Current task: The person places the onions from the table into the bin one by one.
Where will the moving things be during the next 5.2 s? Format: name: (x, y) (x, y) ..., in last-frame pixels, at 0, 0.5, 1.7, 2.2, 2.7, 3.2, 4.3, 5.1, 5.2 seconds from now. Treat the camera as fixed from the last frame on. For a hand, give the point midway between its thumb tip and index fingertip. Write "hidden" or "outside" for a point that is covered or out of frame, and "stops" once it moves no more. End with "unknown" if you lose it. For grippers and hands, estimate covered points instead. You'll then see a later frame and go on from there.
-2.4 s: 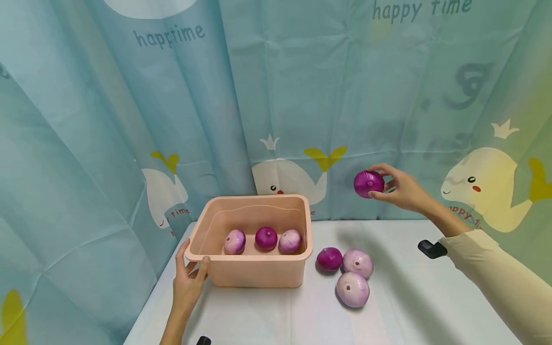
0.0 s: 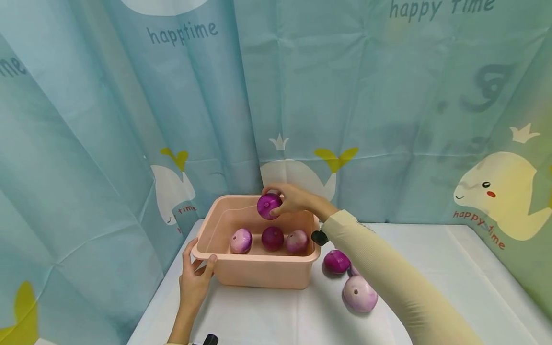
dark purple onion: (269, 206) (289, 255) stops
pale purple onion: (354, 270) (354, 270) (354, 270) (354, 270) (354, 270) (367, 265) (368, 265) (373, 248) (373, 240)
right hand: (265, 207) (269, 202) (346, 209) (362, 222) (366, 242) (368, 265) (365, 268) (371, 248) (370, 241)

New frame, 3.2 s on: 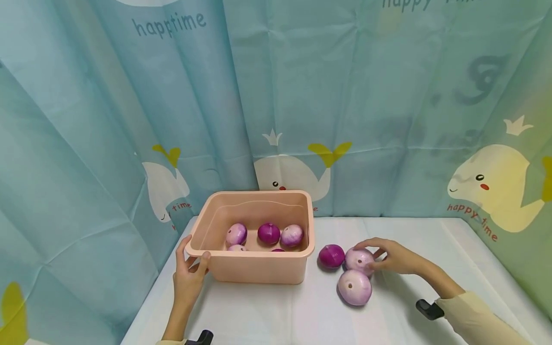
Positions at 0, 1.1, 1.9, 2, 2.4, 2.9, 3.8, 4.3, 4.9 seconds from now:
pale purple onion: (359, 261) (359, 262) (365, 244) (364, 236) (359, 207) (355, 184) (329, 182) (282, 197) (256, 212)
right hand: (362, 260) (359, 263) (365, 243) (364, 236) (360, 207) (359, 184) (330, 183) (283, 198) (257, 213)

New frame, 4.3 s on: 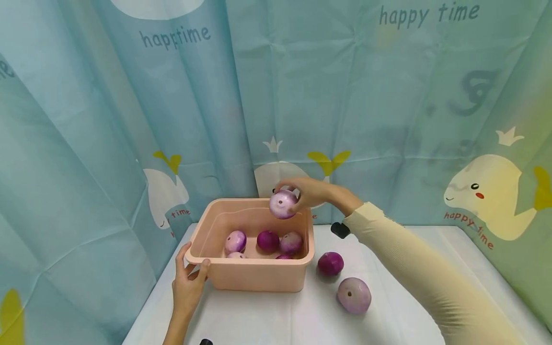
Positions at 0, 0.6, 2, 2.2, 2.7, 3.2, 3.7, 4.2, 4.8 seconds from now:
pale purple onion: (284, 203) (259, 217) hidden hidden hidden hidden hidden hidden hidden
right hand: (283, 205) (257, 219) (282, 204) (297, 205) (334, 221) (351, 248) (353, 280) (354, 296) (355, 296)

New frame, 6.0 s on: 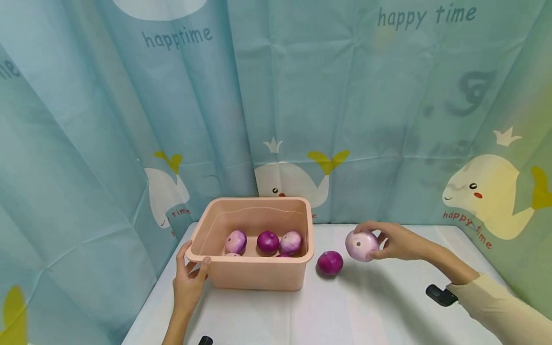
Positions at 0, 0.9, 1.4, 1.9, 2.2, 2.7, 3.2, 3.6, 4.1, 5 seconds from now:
large pale purple onion: (362, 245) (367, 197) (367, 196) (331, 188) (302, 190) (267, 200) (255, 209) (255, 232) (248, 251) (248, 251)
right hand: (361, 249) (370, 200) (368, 198) (332, 190) (301, 190) (264, 201) (252, 210) (249, 209) (254, 204) (306, 191)

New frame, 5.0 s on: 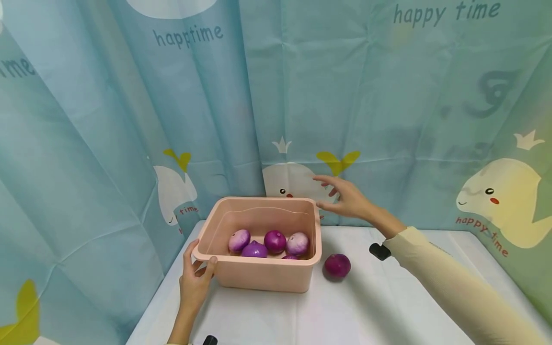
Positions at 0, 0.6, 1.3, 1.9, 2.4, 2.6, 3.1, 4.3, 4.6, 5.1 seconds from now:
dark purple onion: (337, 266) (337, 266) (337, 266) (338, 265) (338, 265) (338, 265) (338, 265) (348, 199) (346, 195) (310, 191)
right hand: (315, 192) (335, 199) (337, 240) (335, 259) (336, 264) (336, 265) (336, 266) (347, 203) (345, 199) (309, 195)

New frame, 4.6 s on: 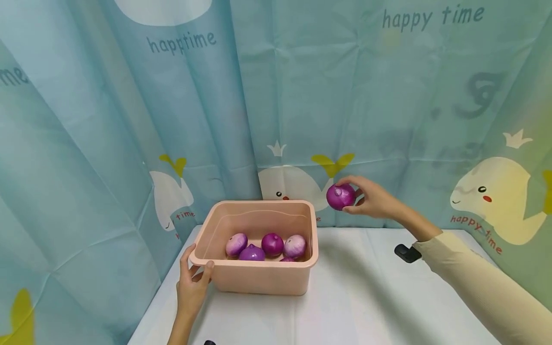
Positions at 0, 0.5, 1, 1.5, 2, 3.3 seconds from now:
dark purple onion: (341, 196) (305, 193) (268, 203) (251, 213) (253, 215) (254, 235)
right hand: (340, 200) (304, 197) (265, 208) (248, 217) (249, 219) (285, 203)

